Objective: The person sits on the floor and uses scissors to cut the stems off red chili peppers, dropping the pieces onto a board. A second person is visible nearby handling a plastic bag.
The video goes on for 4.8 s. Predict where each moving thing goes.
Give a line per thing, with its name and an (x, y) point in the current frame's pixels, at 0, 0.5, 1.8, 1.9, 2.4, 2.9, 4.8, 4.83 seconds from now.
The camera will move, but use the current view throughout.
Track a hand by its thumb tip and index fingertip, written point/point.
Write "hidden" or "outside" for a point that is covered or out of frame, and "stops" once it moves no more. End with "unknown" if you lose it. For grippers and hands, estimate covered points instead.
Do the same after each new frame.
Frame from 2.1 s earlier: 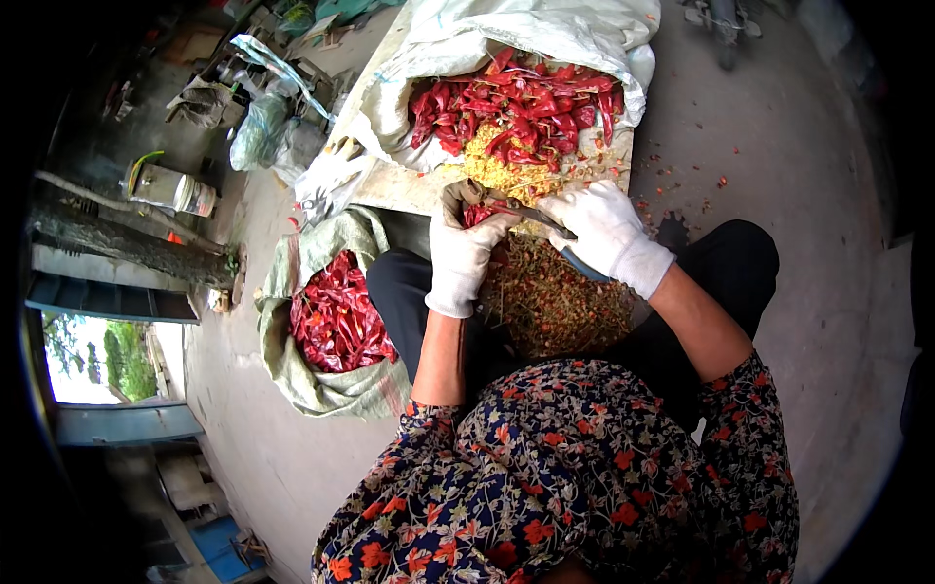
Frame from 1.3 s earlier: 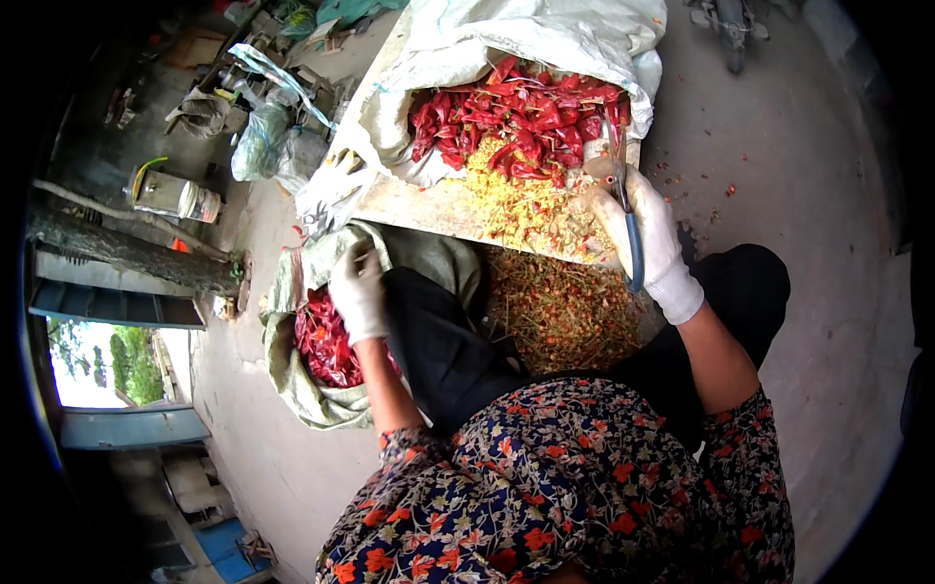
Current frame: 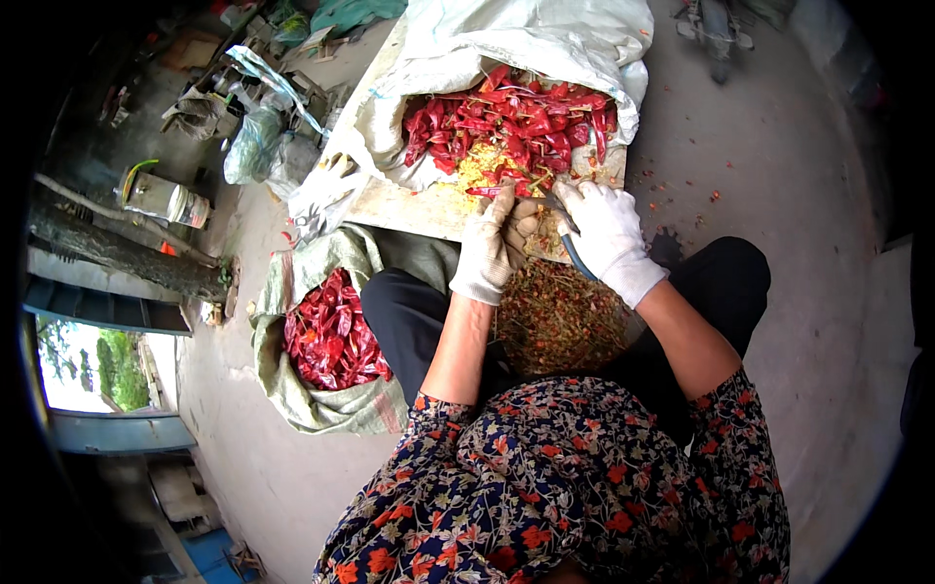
blue and orange handled scissors: (564, 222) (592, 219) (586, 211) (583, 212) (566, 212) (585, 205) (557, 212) (557, 212)
slim red chili pepper: (497, 191) (394, 190) hidden hidden hidden hidden hidden hidden
handful of red chili peppers: hidden hidden hidden hidden (522, 192) (490, 193) (510, 198) (510, 197)
left hand: (501, 192)/(509, 187) (387, 193)/(392, 198) (492, 160)/(484, 159) (478, 154)/(478, 155) (498, 177)/(520, 180) (492, 194)/(499, 187) (515, 198)/(530, 209) (515, 199)/(530, 210)
right hand: (563, 219)/(564, 187) (580, 214)/(584, 178) (581, 205)/(588, 181) (579, 210)/(583, 181) (566, 209)/(567, 176) (575, 198)/(581, 168) (570, 206)/(558, 180) (569, 208)/(558, 182)

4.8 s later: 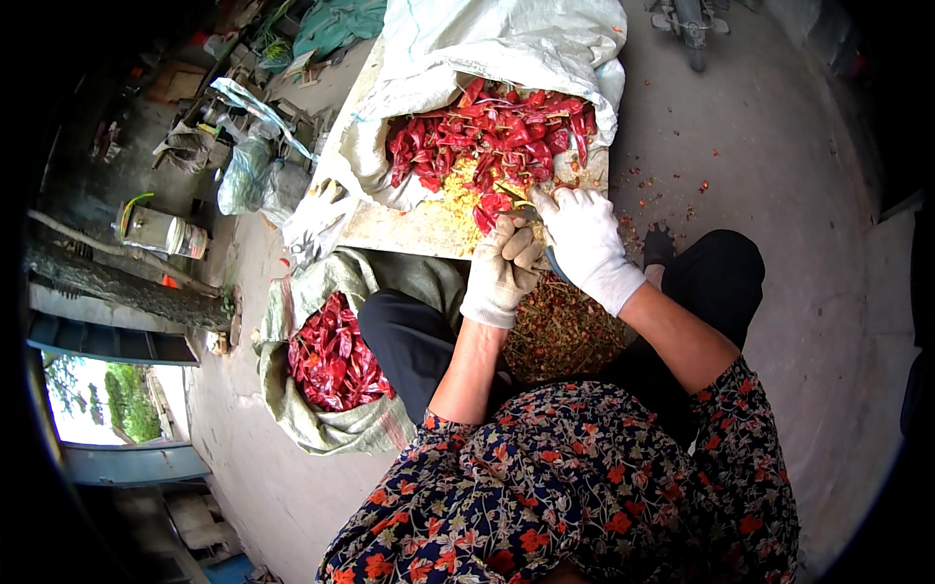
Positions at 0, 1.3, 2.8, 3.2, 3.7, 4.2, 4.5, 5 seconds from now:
blue and orange handled scissors: (541, 222) (582, 198) (583, 199) (589, 195) (572, 208) (574, 201) (568, 210) (552, 232)
handful of red chili peppers: (492, 212) (474, 160) (483, 222) (506, 169) (480, 185) (513, 180) (486, 193) (498, 216)
left hand: (497, 213)/(513, 222) (486, 165)/(468, 161) (494, 226)/(492, 218) (516, 182)/(514, 160) (499, 185)/(490, 178) (517, 197)/(519, 176) (504, 197)/(487, 186) (519, 216)/(496, 200)
right hand: (552, 216)/(540, 191) (561, 188)/(568, 164) (557, 194)/(555, 200) (566, 184)/(559, 181) (558, 200)/(568, 182) (563, 195)/(574, 175) (562, 202)/(573, 187) (550, 232)/(558, 224)

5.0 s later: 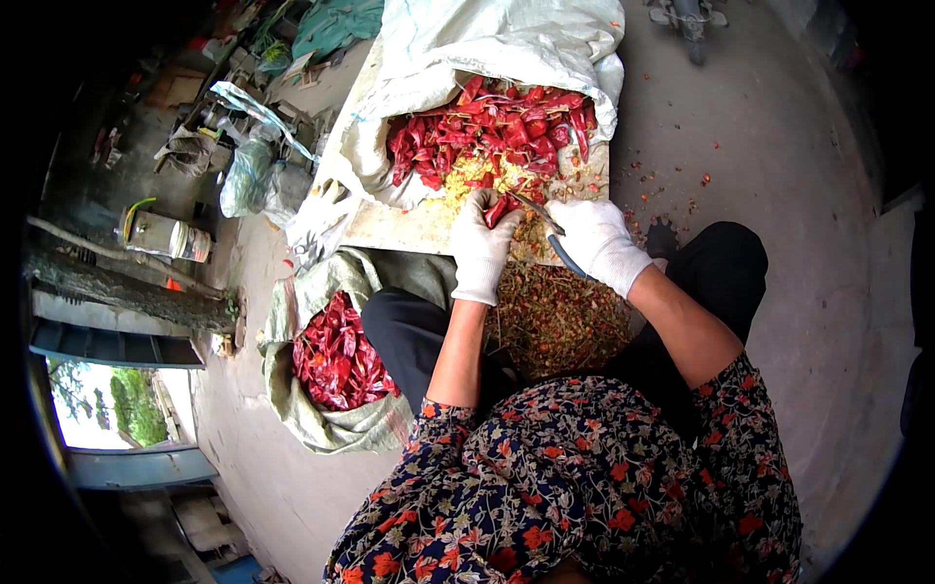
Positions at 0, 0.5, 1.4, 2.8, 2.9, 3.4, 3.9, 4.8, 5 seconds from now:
blue and orange handled scissors: (552, 226) (580, 183) (529, 236) (561, 210) (564, 208) (558, 209) (553, 218) (625, 188) (624, 180)
handful of red chili peppers: (498, 212) (489, 216) (477, 230) (488, 180) (490, 182) (468, 183) (492, 210) (344, 304) hidden
left hand: (519, 211)/(496, 196) (502, 210)/(498, 198) (500, 230)/(486, 213) (494, 186)/(481, 183) (496, 188)/(484, 184) (492, 182)/(480, 176) (515, 206)/(513, 192) (357, 306)/(343, 294) (488, 213)/(491, 198)
right hand: (551, 226)/(558, 218) (554, 184)/(541, 186) (533, 240)/(532, 220) (550, 199)/(558, 173) (552, 200)/(561, 174) (555, 207)/(562, 179) (550, 217)/(553, 193) (595, 171)/(590, 158) (592, 164)/(593, 153)

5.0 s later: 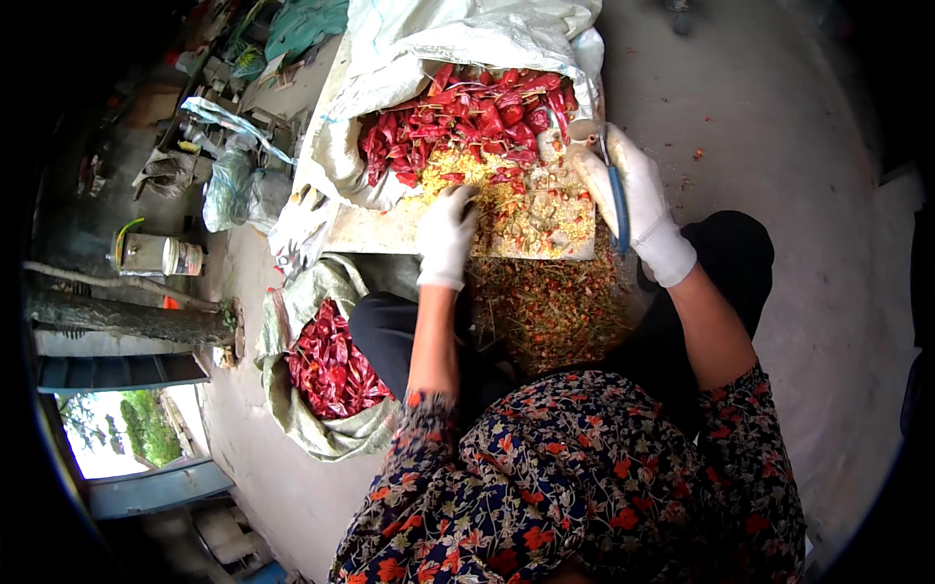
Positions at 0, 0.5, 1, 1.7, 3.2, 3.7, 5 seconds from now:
blue and orange handled scissors: (609, 169) (564, 197) (539, 209) (580, 212) (549, 202) stops
small red chili piece: hidden (482, 185) (513, 214) hidden hidden hidden hidden
handful of red chili peppers: hidden hidden hidden hidden (478, 124) (471, 172) (450, 182)
left hand: (469, 209)/(471, 192) (472, 170)/(469, 162) (504, 207)/(495, 193) (521, 168)/(521, 153) (499, 121)/(479, 117) (476, 184)/(468, 167) (479, 171)/(468, 176)
right hand: (574, 154)/(574, 141) (557, 190)/(560, 160) (549, 211)/(546, 186) (584, 206)/(594, 204) (538, 246)/(551, 237) (531, 207)/(544, 194) (528, 262)/(541, 253)

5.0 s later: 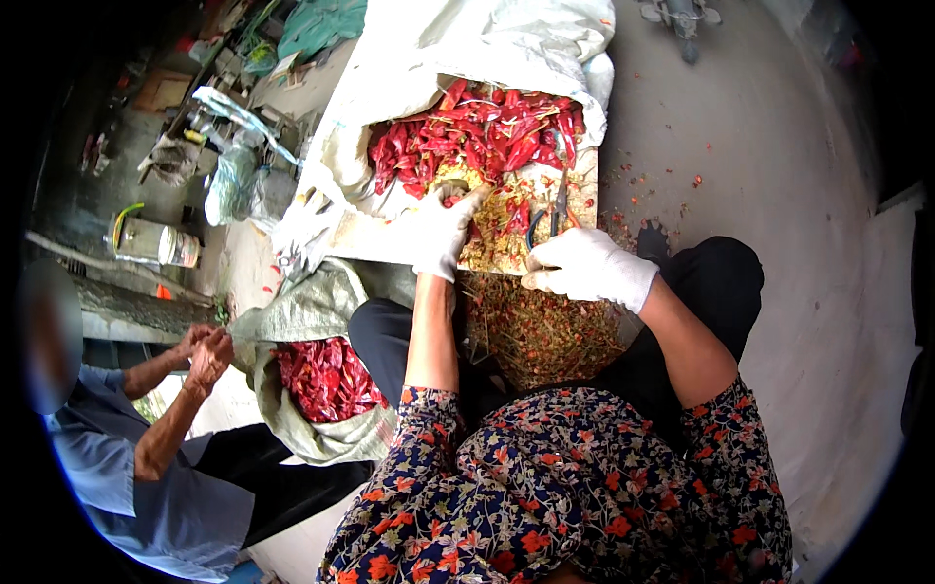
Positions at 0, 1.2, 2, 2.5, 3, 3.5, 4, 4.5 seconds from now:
handful of red chili peppers: (456, 197) (500, 234) (496, 230) (494, 227) (492, 326) hidden hidden hidden
handful of red chili peppers: hidden hidden hidden hidden hidden hidden (538, 149) (477, 205)
left hand: (485, 189)/(473, 193) (528, 235)/(518, 218) (516, 216)/(514, 207) (522, 227)/(506, 210) (506, 320)/(504, 305) (343, 321)/(327, 317) (531, 170)/(538, 159) (497, 211)/(465, 188)
right hand: (529, 280)/(540, 272) (515, 205)/(515, 197) (558, 238)/(570, 229) (514, 220)/(521, 202) (558, 171)/(548, 179) (529, 266)/(541, 260) (542, 257)/(551, 251) (534, 227)/(548, 214)

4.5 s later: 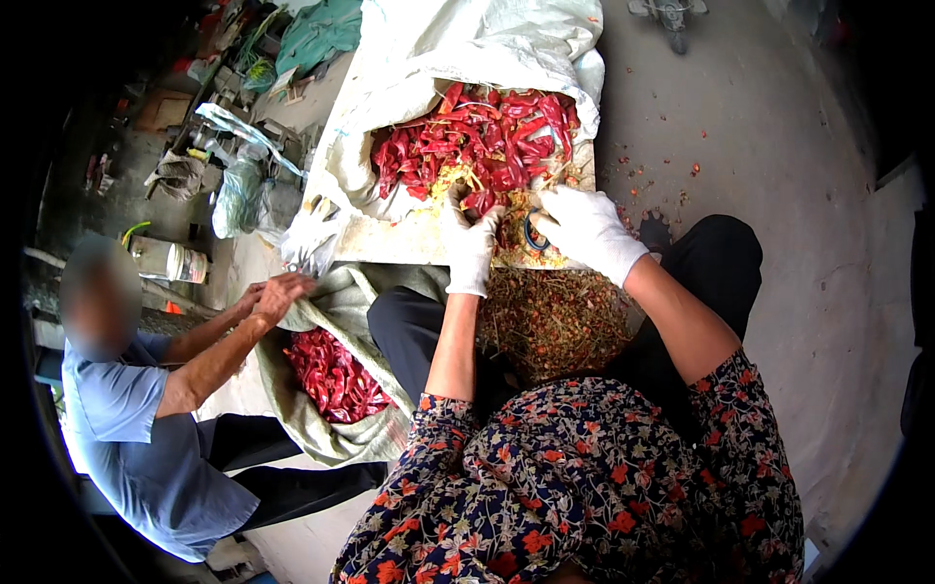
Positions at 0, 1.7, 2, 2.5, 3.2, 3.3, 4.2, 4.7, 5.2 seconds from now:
blue and orange handled scissors: (548, 219) (548, 219) (548, 219) (548, 219) (540, 212) (529, 218) (517, 254) (537, 221) (533, 227)
handful of red chili peppers: (479, 201) (494, 222) (501, 233) (476, 226) (466, 246) (464, 247) (475, 253) (471, 201) (458, 229)
left hand: (499, 206)/(467, 185) (506, 211)/(497, 207) (522, 230)/(512, 214) (488, 220)/(473, 203) (476, 239)/(470, 232) (475, 240)/(468, 231) (485, 245)/(475, 232) (477, 205)/(457, 198) (457, 218)/(458, 215)
right hand: (535, 218)/(548, 206) (521, 195)/(528, 185) (517, 208)/(524, 209) (539, 195)/(549, 185) (544, 223)/(556, 196) (531, 227)/(540, 206) (522, 260)/(528, 245) (532, 222)/(543, 203) (534, 235)/(547, 218)

